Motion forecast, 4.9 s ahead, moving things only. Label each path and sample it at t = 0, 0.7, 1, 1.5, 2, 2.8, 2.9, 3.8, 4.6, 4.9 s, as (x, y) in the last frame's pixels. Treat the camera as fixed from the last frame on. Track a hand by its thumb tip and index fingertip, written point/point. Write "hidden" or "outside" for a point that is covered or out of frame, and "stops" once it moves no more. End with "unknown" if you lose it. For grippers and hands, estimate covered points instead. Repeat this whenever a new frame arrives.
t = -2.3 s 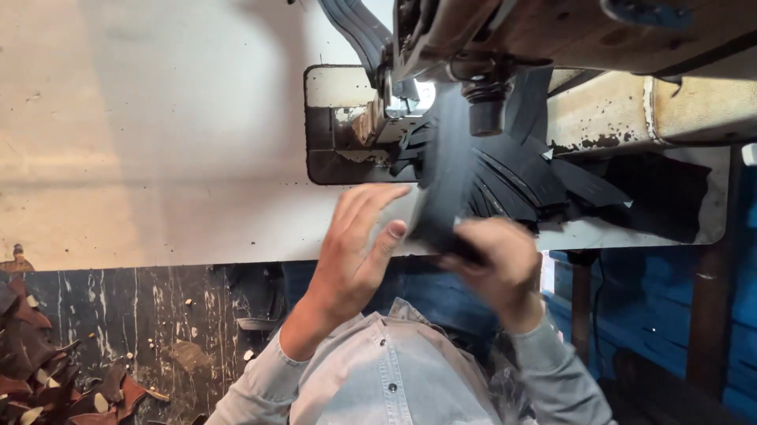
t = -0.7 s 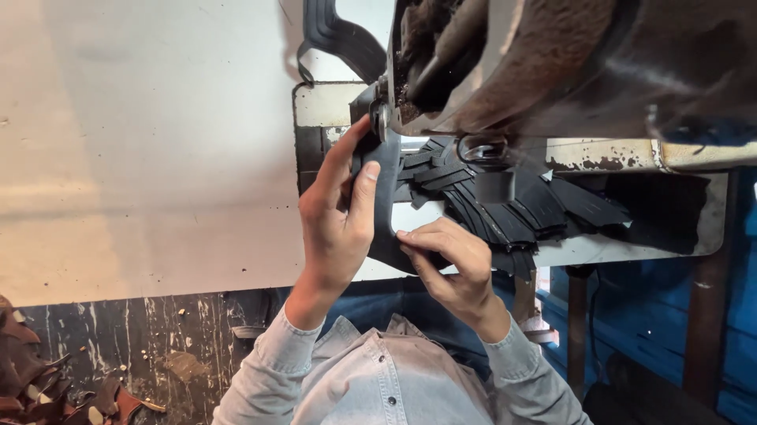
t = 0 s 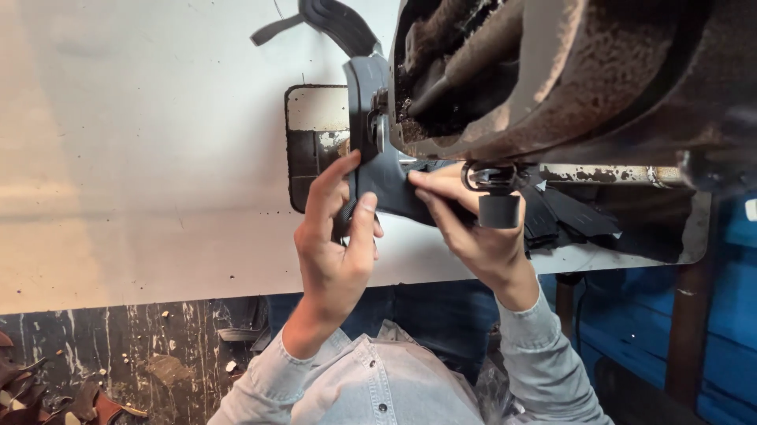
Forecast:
black L-shaped leather piece: (381, 183) (377, 161) (378, 143) (373, 65) (364, 32) (368, 178) (369, 202) (377, 179) (363, 90) (331, 111)
left hand: (371, 200)/(356, 155) (374, 195)/(348, 140) (363, 222)/(354, 174) (370, 158)/(359, 123) (380, 52)/(384, 15) (340, 199)/(339, 154) (352, 223)/(345, 179) (370, 204)/(354, 150) (364, 122)/(346, 64) (366, 162)/(363, 135)
right hand: (425, 191)/(419, 169) (400, 183)/(406, 153) (406, 175)/(406, 157) (407, 170)/(407, 153) (440, 200)/(428, 184) (418, 192)/(416, 160) (407, 182)/(407, 150) (406, 176)/(402, 156) (423, 186)/(424, 169) (433, 181)/(443, 167)

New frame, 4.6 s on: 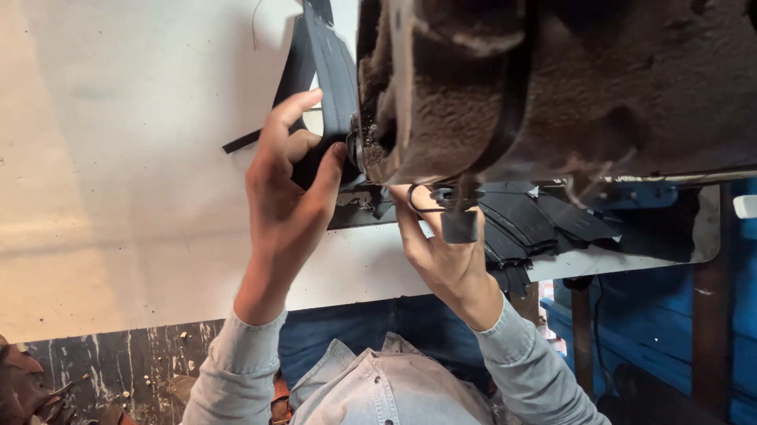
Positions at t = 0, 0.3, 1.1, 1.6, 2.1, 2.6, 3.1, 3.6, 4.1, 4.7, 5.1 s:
black L-shaped leather piece: (335, 118) (307, 138) (345, 169) (353, 143) (312, 103) (311, 110) (380, 230) (365, 235) (364, 237) (361, 207) (369, 187)
left hand: (339, 147)/(318, 96) (345, 183)/(340, 158) (350, 261)/(327, 211) (345, 222)/(330, 168) (345, 160)/(335, 130) (335, 144)/(334, 123) (359, 110)/(358, 95) (348, 194)/(336, 150) (351, 204)/(336, 156) (355, 229)/(343, 184) (348, 183)/(345, 153)
right hand: (399, 203)/(396, 188) (415, 197)/(423, 183) (383, 199)/(380, 178) (385, 193)/(381, 180) (410, 185)/(409, 187) (403, 193)/(409, 181) (392, 242)/(401, 210) (372, 273)/(384, 253) (385, 269)/(387, 253) (401, 216)/(395, 191) (410, 186)/(416, 189)

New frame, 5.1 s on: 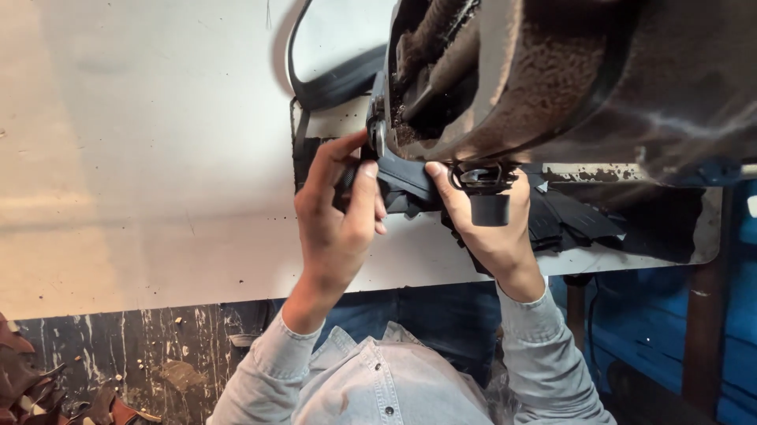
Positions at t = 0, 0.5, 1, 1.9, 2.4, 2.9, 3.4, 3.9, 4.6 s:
black L-shaped leather piece: (396, 171) (389, 175) (378, 161) (346, 80) stops
black L-shaped leather piece: hidden hidden hidden (385, 229) (377, 225) (381, 194) (392, 183) (373, 172) (368, 66)
left hand: (372, 167)/(369, 136) (369, 200)/(359, 158) (366, 204)/(359, 162) (369, 219)/(365, 180) (366, 172)/(356, 129) (369, 218)/(353, 171) (354, 151)/(353, 119) (365, 224)/(354, 178) (375, 138)/(362, 107)
right hand: (432, 173)/(437, 176) (398, 212)/(417, 161) (427, 192)/(448, 168) (373, 297)/(381, 286) (395, 268)/(399, 257) (419, 212)/(414, 193) (413, 188)/(414, 163) (402, 183)/(402, 162) (408, 178)/(405, 170)

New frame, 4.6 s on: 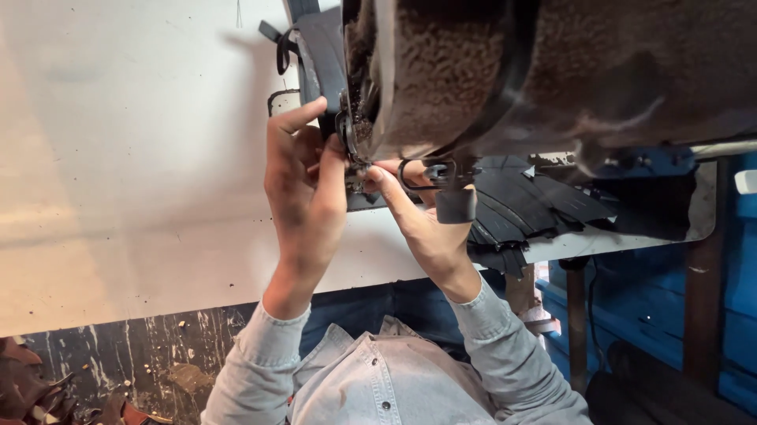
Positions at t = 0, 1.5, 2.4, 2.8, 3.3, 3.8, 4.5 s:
black L-shaped leather piece: (324, 65) (351, 214) (330, 138) (290, 91) (329, 149) (337, 132) (300, 95)
left hand: (339, 139)/(322, 108) (350, 251)/(312, 189) (322, 155)/(313, 93) (322, 150)/(315, 143) (341, 232)/(310, 179) (336, 221)/(311, 167) (335, 144)/(317, 123)
right hand: (380, 176)/(377, 168) (370, 180)/(364, 158) (371, 179)/(369, 168) (414, 176)/(412, 179) (369, 180)/(365, 168) (376, 179)/(370, 170) (408, 178)/(404, 185)

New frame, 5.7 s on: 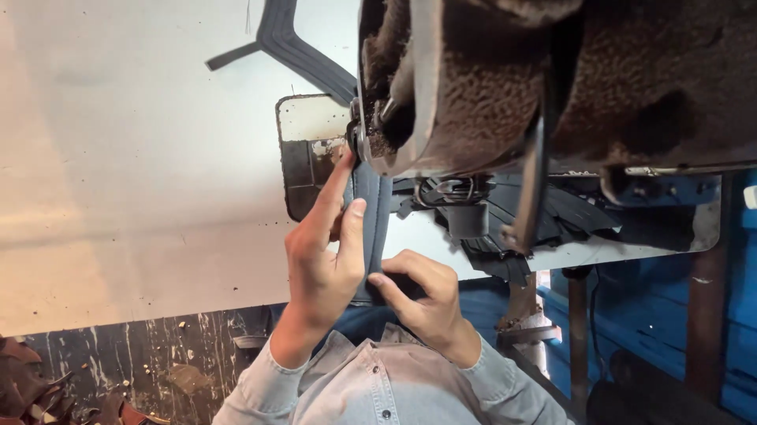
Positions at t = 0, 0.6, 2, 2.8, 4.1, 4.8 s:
black L-shaped leather piece: (374, 230) (373, 237) (367, 188) (355, 88) (331, 82) (331, 82)
black L-shaped leather piece: hidden hidden hidden (505, 201) (366, 238) (369, 234)
left hand: (357, 202)/(343, 150) (360, 198)/(345, 148) (349, 210)/(333, 166) (352, 160)/(350, 125) (346, 213)/(344, 178) (356, 206)/(341, 159)
right hand: (374, 279)/(378, 271) (402, 263)/(400, 241) (381, 217)/(396, 174) (493, 192)/(508, 164) (380, 298)/(384, 286) (399, 267)/(395, 253)

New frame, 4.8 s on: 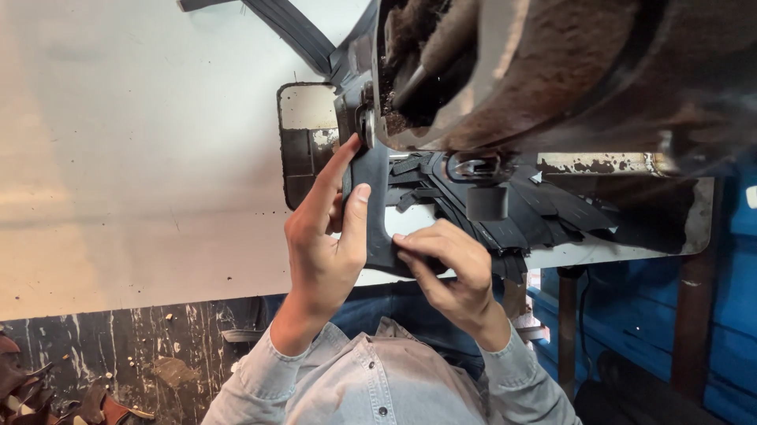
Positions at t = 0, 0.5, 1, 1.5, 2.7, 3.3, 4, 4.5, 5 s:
black L-shaped leather piece: (375, 218) (372, 180) (379, 191) (361, 156) (339, 155) (370, 213) (363, 211) (357, 165) (338, 111)
left hand: (363, 189)/(350, 138) (359, 198)/(341, 151) (353, 143)/(339, 96) (355, 209)/(344, 161) (333, 141)/(343, 115) (360, 221)/(341, 164) (360, 256)/(335, 203) (346, 183)/(333, 127) (347, 130)/(338, 67)
right hand: (403, 254)/(400, 239) (416, 192)/(407, 172) (386, 193)/(392, 163) (393, 176)/(397, 174) (436, 197)/(425, 184) (385, 176)/(384, 156) (387, 173)/(383, 160) (390, 172)/(384, 160) (402, 194)/(403, 173)

